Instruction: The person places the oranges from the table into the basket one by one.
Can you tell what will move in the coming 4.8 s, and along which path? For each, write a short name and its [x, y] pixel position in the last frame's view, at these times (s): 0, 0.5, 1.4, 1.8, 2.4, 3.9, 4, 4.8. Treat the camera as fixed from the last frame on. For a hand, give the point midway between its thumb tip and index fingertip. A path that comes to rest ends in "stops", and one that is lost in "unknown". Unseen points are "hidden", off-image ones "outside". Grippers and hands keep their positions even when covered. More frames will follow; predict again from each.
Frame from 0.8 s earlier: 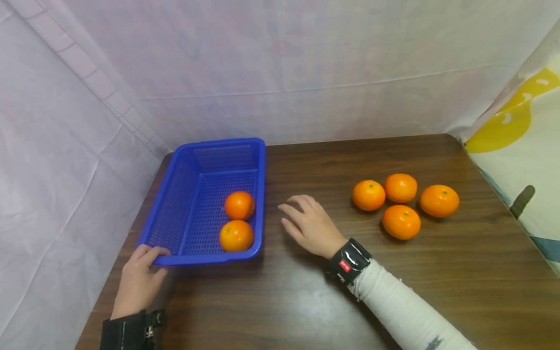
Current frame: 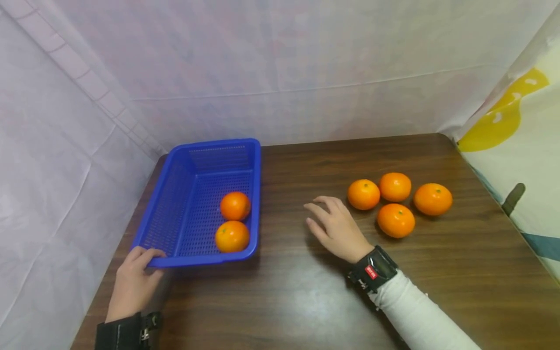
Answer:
right hand: [304, 213] [319, 213] [348, 208] [360, 207] [377, 208] [374, 215] stops

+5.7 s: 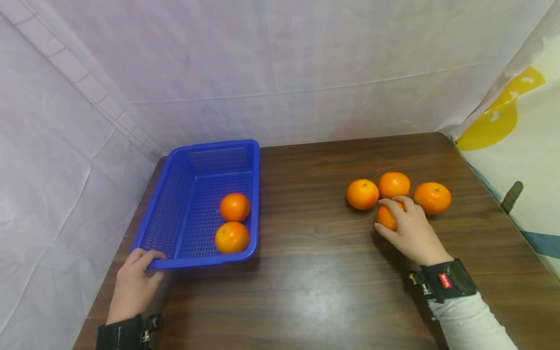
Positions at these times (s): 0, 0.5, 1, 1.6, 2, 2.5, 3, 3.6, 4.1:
orange: [393, 217] [385, 217] [370, 217] [351, 217] [341, 215] [331, 213] [318, 209] [300, 206] [279, 197]
right hand: [376, 213] [368, 213] [353, 215] [336, 216] [324, 215] [315, 214] [302, 211] [284, 207] [264, 200]

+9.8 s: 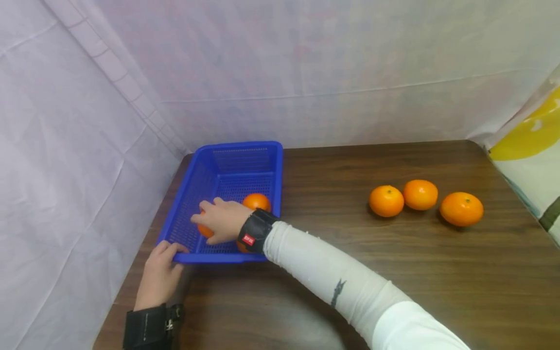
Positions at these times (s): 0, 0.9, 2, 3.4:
orange: [211, 224] [215, 235] [219, 238] [219, 241]
right hand: [197, 232] [203, 242] [201, 243] [204, 227]

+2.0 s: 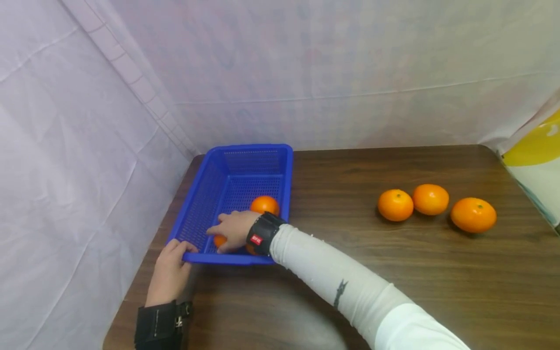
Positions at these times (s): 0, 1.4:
right hand: [210, 243] [213, 227]

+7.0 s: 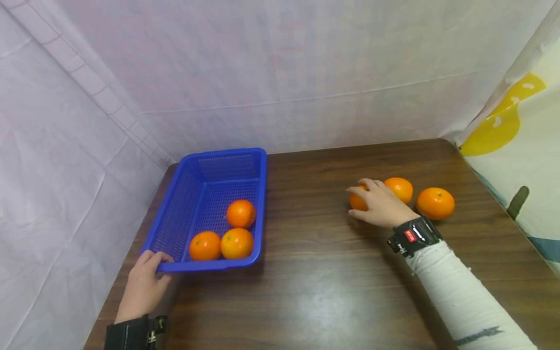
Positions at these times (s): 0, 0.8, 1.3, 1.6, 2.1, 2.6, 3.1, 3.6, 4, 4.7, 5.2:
orange: [364, 199] [363, 200] [363, 200] [363, 200] [364, 199] [360, 197] [352, 196] [344, 197] [337, 199] [324, 201] [317, 201]
right hand: [346, 200] [347, 201] [348, 202] [348, 201] [348, 201] [344, 199] [336, 198] [328, 199] [321, 201] [309, 203] [302, 203]

